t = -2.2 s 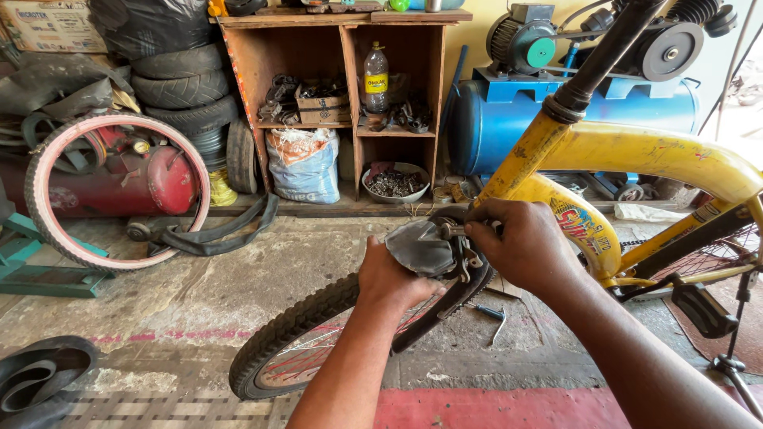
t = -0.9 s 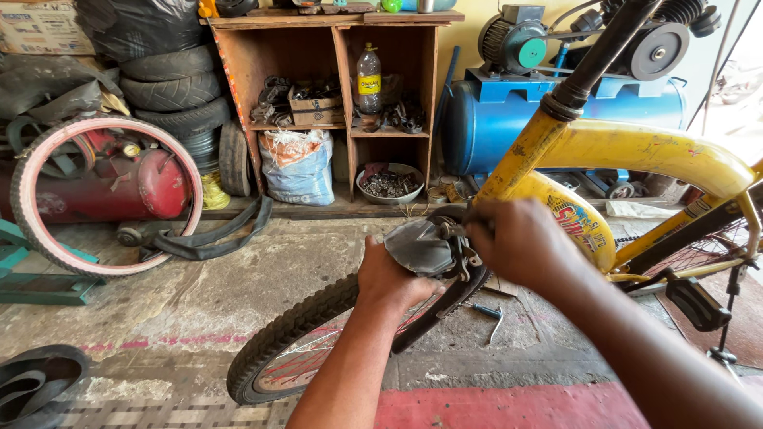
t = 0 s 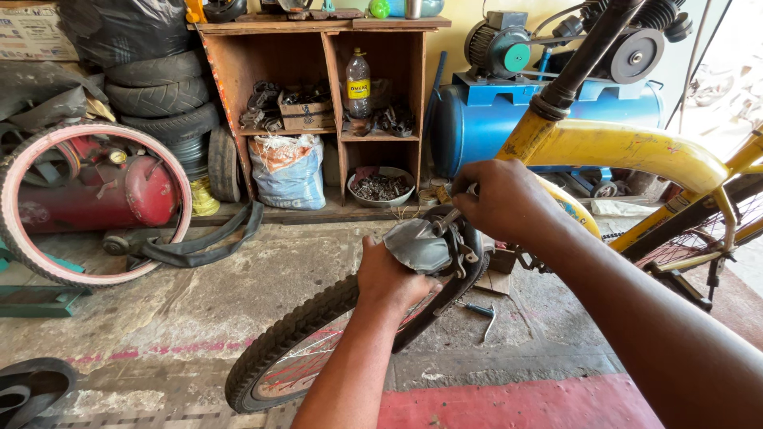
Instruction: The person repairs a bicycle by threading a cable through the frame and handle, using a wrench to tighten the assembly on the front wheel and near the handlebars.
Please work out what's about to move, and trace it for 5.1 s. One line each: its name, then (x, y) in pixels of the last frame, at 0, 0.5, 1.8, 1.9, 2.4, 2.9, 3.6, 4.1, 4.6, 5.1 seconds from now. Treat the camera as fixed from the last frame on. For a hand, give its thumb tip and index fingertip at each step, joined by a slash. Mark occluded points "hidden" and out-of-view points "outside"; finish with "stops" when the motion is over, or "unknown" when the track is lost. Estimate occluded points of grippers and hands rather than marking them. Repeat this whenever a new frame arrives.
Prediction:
yellow bicycle: (554, 193) (557, 197) (545, 197) (542, 198) (545, 200) (557, 203) (525, 193) (527, 195) (529, 196) (519, 191)
small silver wrench: (453, 214) (450, 211) (461, 223) (459, 223) (451, 236) (536, 225) (487, 129) (492, 131) stops
left hand: (441, 287)/(431, 243) (442, 290)/(432, 241) (447, 284)/(421, 241) (446, 282)/(421, 240) (440, 292)/(420, 245) (455, 295)/(421, 237) (456, 241)/(424, 207) (460, 255)/(419, 217) (434, 306)/(380, 258) (458, 312)/(421, 240)
right hand: (458, 199)/(458, 191) (451, 194)/(455, 178) (473, 217)/(476, 213) (471, 216)/(475, 212) (465, 247)/(462, 238) (551, 248)/(536, 235) (521, 129)/(522, 121) (528, 131)/(530, 125) (533, 135)/(538, 123) (531, 135)/(536, 132)

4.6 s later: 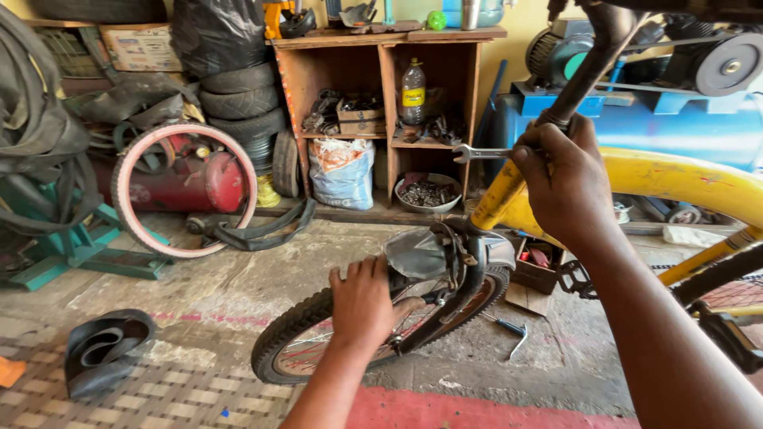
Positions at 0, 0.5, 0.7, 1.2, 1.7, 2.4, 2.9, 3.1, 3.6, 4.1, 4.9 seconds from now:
yellow bicycle: (519, 212) (509, 206) (506, 212) (524, 235) (540, 230) (542, 233) (536, 242) (533, 249) (532, 244) (533, 240) (539, 243)
small silver wrench: (486, 153) (482, 150) (483, 150) (504, 224) (518, 271) (480, 290) (440, 311) (433, 307) (428, 307) (435, 304) (472, 311)
left hand: (423, 307)/(380, 255) (444, 315)/(419, 243) (449, 325)/(433, 251) (429, 311)/(436, 259) (431, 301)/(436, 247) (434, 293)/(433, 241) (435, 308)/(435, 263) (417, 313)/(402, 276) (419, 313)/(429, 285) (428, 311)/(439, 295) (423, 323)/(426, 297)
right hand: (517, 153)/(525, 142) (515, 153)/(521, 151) (523, 160)/(527, 158) (532, 287)/(521, 286) (519, 292)/(516, 279) (480, 302)/(479, 297) (443, 320)/(439, 320) (438, 319)/(433, 320) (427, 322)/(418, 320) (434, 316)/(423, 314) (454, 316)/(456, 317)

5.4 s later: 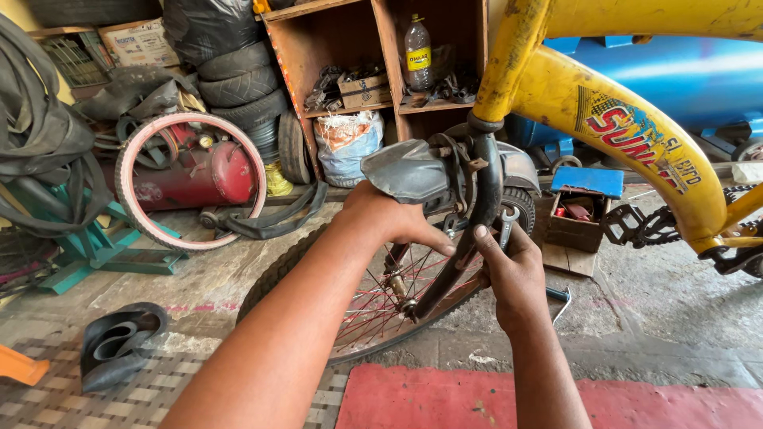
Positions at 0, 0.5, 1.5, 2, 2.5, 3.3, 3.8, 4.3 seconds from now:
yellow bicycle: (590, 107) (589, 110) (600, 103) (599, 105) (588, 121) (462, 194) (431, 207) (563, 48)
small silver wrench: (505, 229) (507, 230) (465, 233) (469, 233) (474, 244) (445, 404) stops
left hand: (448, 252)/(434, 184) (433, 238)/(426, 175) (429, 197)/(460, 218) (449, 210)/(467, 227) (445, 218)/(454, 230) (416, 290)/(415, 261) (383, 279)/(393, 255) (305, 230)/(323, 226)
right hand: (481, 231)/(478, 231) (479, 231)/(477, 235) (478, 238)/(476, 227) (477, 231)/(486, 220) (484, 245)/(486, 239) outside/(410, 428) outside (338, 297)/(340, 300)

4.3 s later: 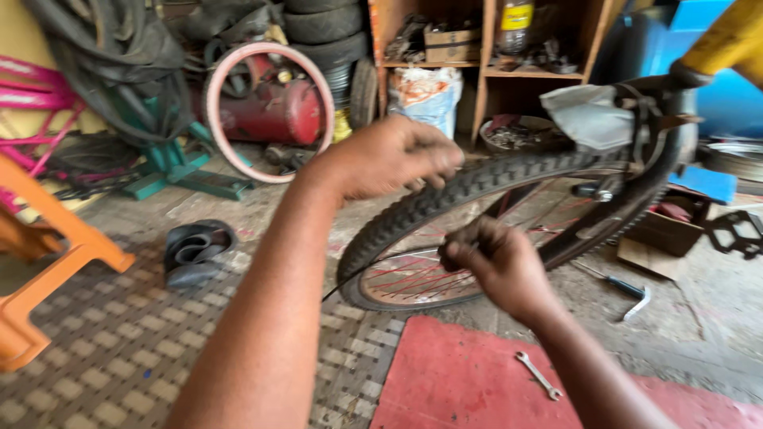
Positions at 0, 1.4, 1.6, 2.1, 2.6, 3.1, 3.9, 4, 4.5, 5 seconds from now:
long black cable housing: (381, 260) (175, 417) (246, 357) (372, 268) (515, 167) (679, 50) (667, 86) (659, 268) (359, 356) (435, 291)
thin steel brake cable: hidden (192, 391) (266, 187) (548, 17) (651, 44) (632, 107) (659, 99) (672, 91) outside outside
left hand: (452, 170)/(459, 171) (167, 380)/(163, 378) (239, 168)/(248, 161) outside/(498, 2) (613, 51)/(635, 48) (612, 74)/(613, 81) (602, 75)/(607, 53) (608, 76)/(610, 60) (700, 218)/(684, 214) outside
right hand: (451, 246)/(453, 248) (336, 295)/(323, 250) (405, 191)/(399, 142) (617, 99)/(624, 82) (622, 119)/(634, 108) (762, 66)/outside (727, 86)/(719, 77) (704, 97)/(700, 81) (701, 131)/(708, 122) unknown

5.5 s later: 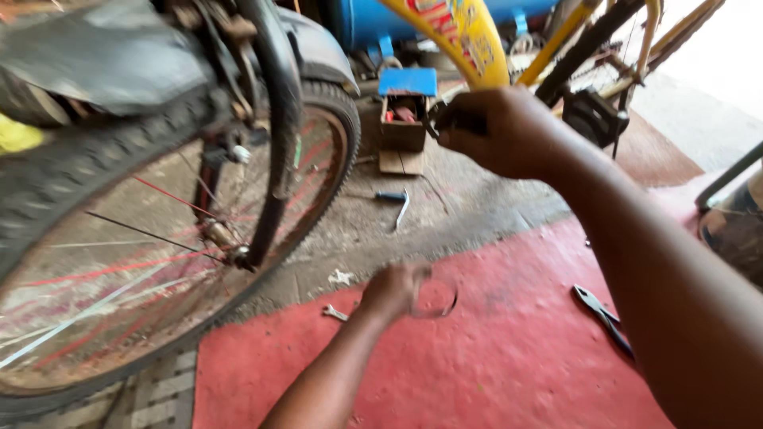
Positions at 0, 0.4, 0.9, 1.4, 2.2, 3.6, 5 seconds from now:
long black cable housing: (155, 235) (414, 152) (421, 172) (498, 177) hidden outside outside
thin steel brake cable: (435, 298) (367, 32) outside (333, 34) hidden outside outside
left hand: (420, 276)/(423, 274) (362, 58)/(354, 46) (337, 55)/(341, 42) (329, 3)/(319, 1) outside (134, 27)/outside outside
right hand: (438, 134)/(442, 118) (467, 21)/(472, 33) (394, 38)/(382, 37) (402, 33)/(400, 9) outside outside outside

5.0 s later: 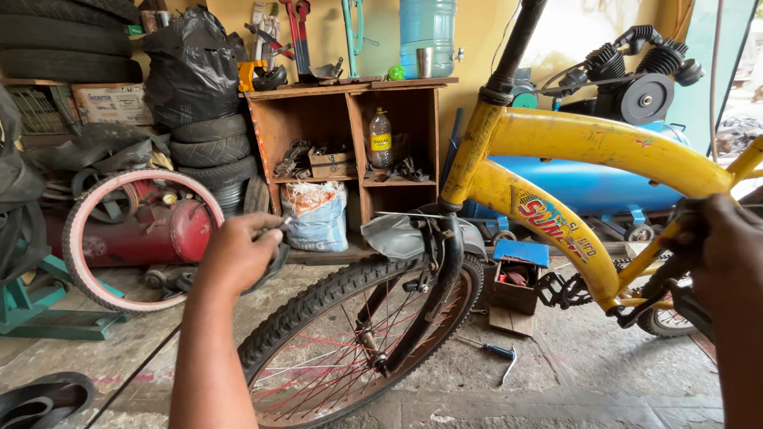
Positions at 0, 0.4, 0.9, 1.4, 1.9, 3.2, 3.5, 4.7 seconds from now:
long black cable housing: (137, 372) (243, 375) (402, 381) (365, 215) hidden (375, 367) (409, 337) (322, 139)
thin steel brake cable: (411, 214) (466, 205) (569, 186) (483, 206) hidden (578, 308) (412, 191) (394, 4)
left hand: (286, 233)/(288, 222) (375, 201)/(377, 203) (490, 230)/(486, 227) (397, 219)/(396, 224) (442, 220)/(443, 218) (439, 215)/(437, 221) (453, 208)/(455, 204) outside
right hand: (709, 193)/(686, 201) (692, 164)/(674, 180) (524, 205)/(496, 220) outside/(731, 162) outside/(734, 203) (585, 182)/(557, 192) (458, 252)/(455, 251) (403, 22)/(404, 8)

